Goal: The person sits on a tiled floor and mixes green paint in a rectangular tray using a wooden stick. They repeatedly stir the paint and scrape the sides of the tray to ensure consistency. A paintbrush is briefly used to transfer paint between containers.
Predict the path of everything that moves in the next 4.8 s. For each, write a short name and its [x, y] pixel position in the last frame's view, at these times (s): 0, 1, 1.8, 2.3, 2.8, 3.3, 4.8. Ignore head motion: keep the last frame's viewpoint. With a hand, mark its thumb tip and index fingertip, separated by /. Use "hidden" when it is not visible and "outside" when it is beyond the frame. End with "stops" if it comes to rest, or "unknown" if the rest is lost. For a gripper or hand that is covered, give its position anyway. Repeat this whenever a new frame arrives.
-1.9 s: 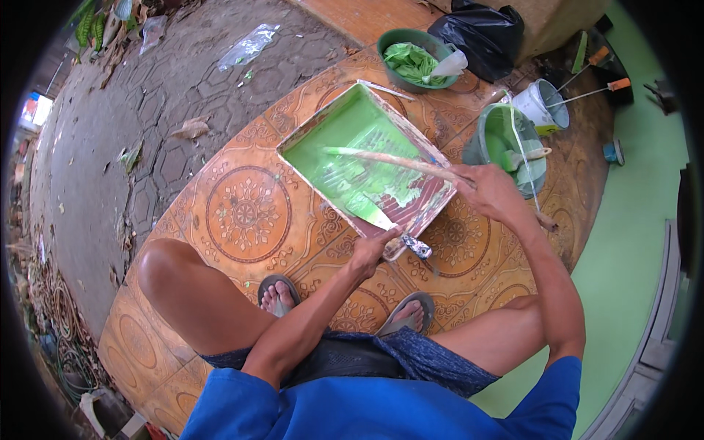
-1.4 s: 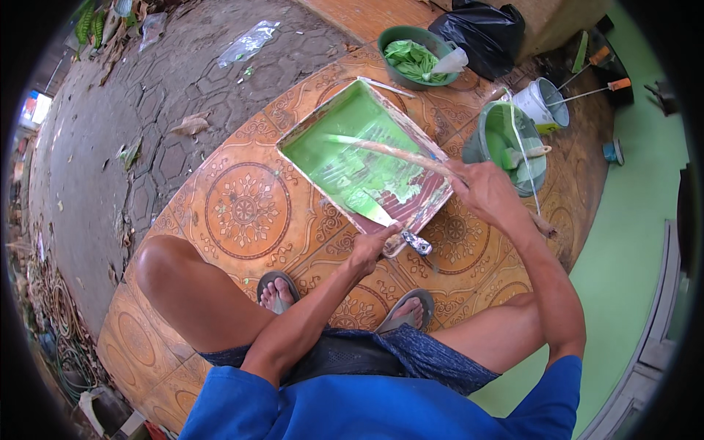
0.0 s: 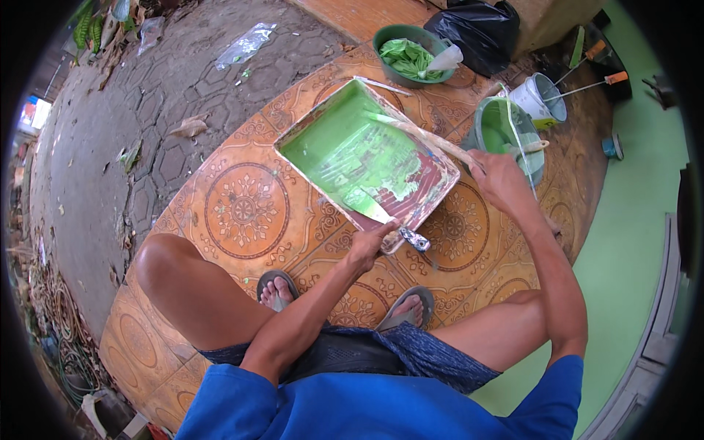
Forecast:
long wooden stirring stick: [462, 156] [429, 169] [435, 162] [456, 159] [453, 161] [458, 150] [417, 179]
right hand: [473, 166]/[472, 156] [447, 177]/[445, 165] [448, 171]/[446, 161] [466, 171]/[466, 159] [473, 169]/[473, 157] [465, 161]/[467, 151] [435, 183]/[430, 170]

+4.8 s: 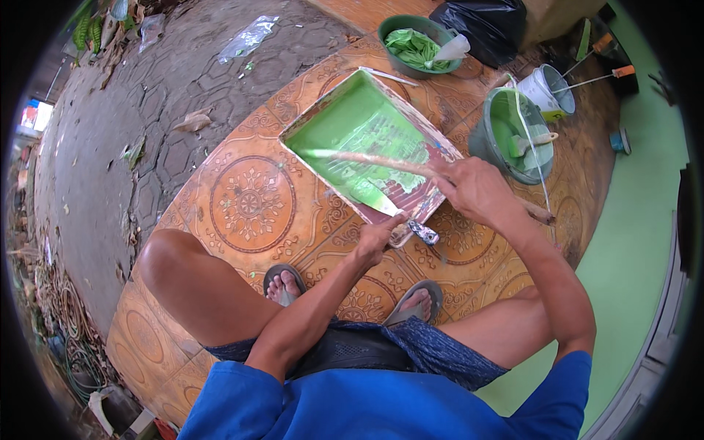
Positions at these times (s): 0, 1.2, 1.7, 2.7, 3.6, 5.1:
long wooden stirring stick: [427, 172] [471, 148] [477, 158] [459, 153] [460, 155] [459, 181]
right hand: [445, 176]/[440, 162] [483, 155]/[481, 147] [483, 163]/[482, 156] [482, 167]/[481, 157] [480, 170]/[478, 160] [483, 203]/[485, 208]

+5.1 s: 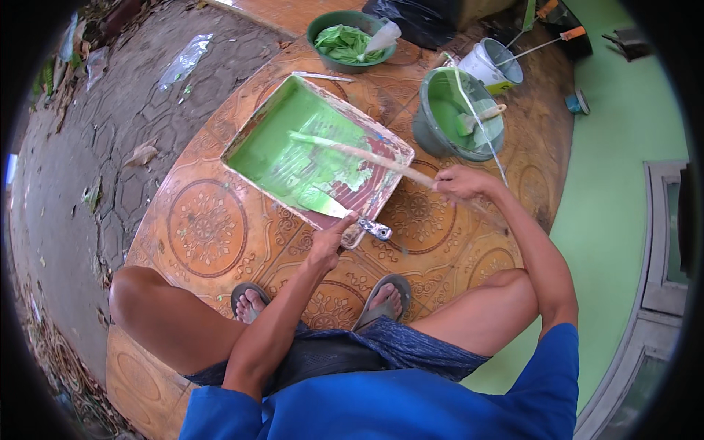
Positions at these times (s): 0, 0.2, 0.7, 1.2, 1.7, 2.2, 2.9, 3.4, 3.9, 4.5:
long wooden stirring stick: [401, 169] [398, 177] [395, 179] [406, 182] [397, 188] [404, 187] stops
right hand: [432, 186]/[435, 191] [429, 195]/[432, 193] [428, 208]/[432, 206] [445, 212]/[445, 217] [443, 241]/[443, 240] [440, 239]/[437, 224] [438, 221]/[438, 214] [497, 110]/[511, 107] [489, 112]/[501, 111] [492, 97]/[491, 100]

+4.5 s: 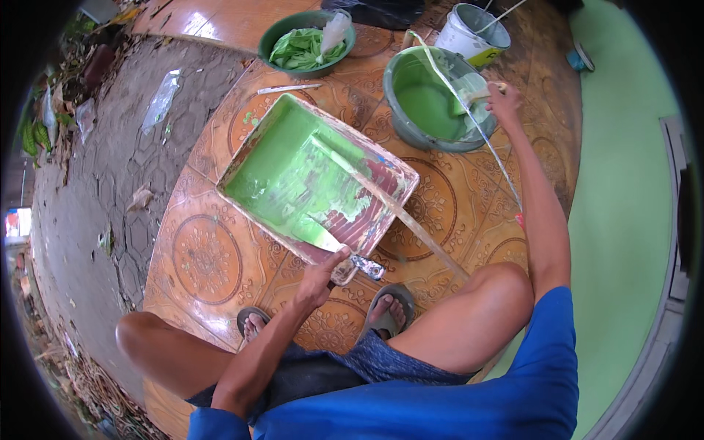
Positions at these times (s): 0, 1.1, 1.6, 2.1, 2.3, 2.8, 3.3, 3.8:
metal paint scraper: [341, 249] [353, 239] [353, 238] [349, 242] [348, 243] [349, 244] [355, 238] [355, 239]
paintbrush with pale handle: [475, 97] [339, 165] [318, 167] [407, 86] [460, 92] [446, 109] [388, 128] [333, 176]
left hand: [345, 251]/[348, 253] [360, 247]/[359, 253] [361, 247]/[359, 253] [357, 245]/[360, 250] [356, 246]/[359, 251] [356, 248]/[359, 249] [361, 246]/[361, 247] [364, 246]/[363, 250]
right hand: [489, 82]/[489, 86] [334, 145]/[341, 147] [306, 179]/[313, 169] [428, 87]/[423, 83] [474, 86]/[472, 86] [448, 100]/[452, 101] [421, 99]/[413, 108] [326, 176]/[332, 169]

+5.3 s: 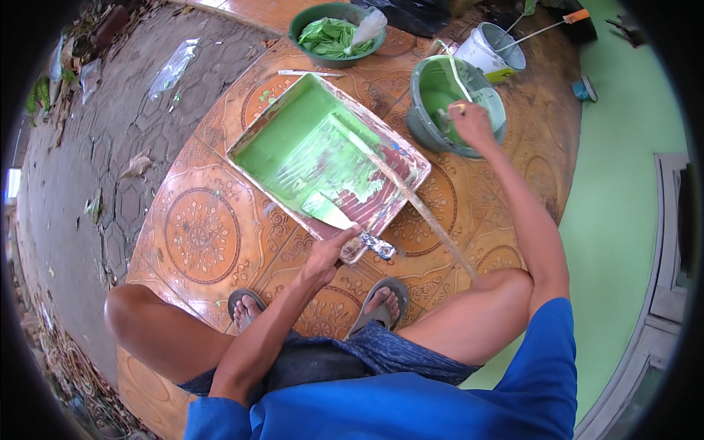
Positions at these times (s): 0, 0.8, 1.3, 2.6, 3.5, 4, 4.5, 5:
paintbrush with pale handle: [450, 114] [357, 143] [333, 157] [455, 118] [379, 109] [345, 153] [311, 172] [305, 140]
right hand: [452, 106]/[455, 109] [376, 115]/[374, 125] [333, 158]/[339, 149] [449, 109]/[453, 110] [413, 83]/[407, 92] [347, 142]/[355, 142] [318, 181]/[319, 166] [307, 141]/[309, 132]

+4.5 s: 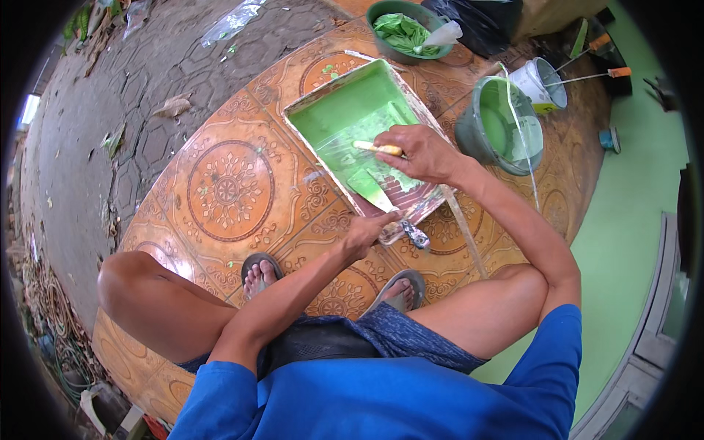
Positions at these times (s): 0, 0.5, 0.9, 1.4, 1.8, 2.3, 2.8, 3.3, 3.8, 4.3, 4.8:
paintbrush with pale handle: [375, 148] [373, 118] [518, 94] [495, 129] [494, 130] [498, 109] [408, 136] [382, 143] [457, 116] [497, 131] [501, 131]
right hand: [381, 158]/[382, 145] [377, 119]/[377, 112] [547, 87]/[538, 91] [498, 123]/[502, 128] [500, 126]/[501, 130] [534, 105]/[525, 110] [411, 123]/[418, 127] [379, 150]/[384, 139] [473, 106]/[466, 110] [499, 120]/[501, 129] [510, 124]/[508, 130]

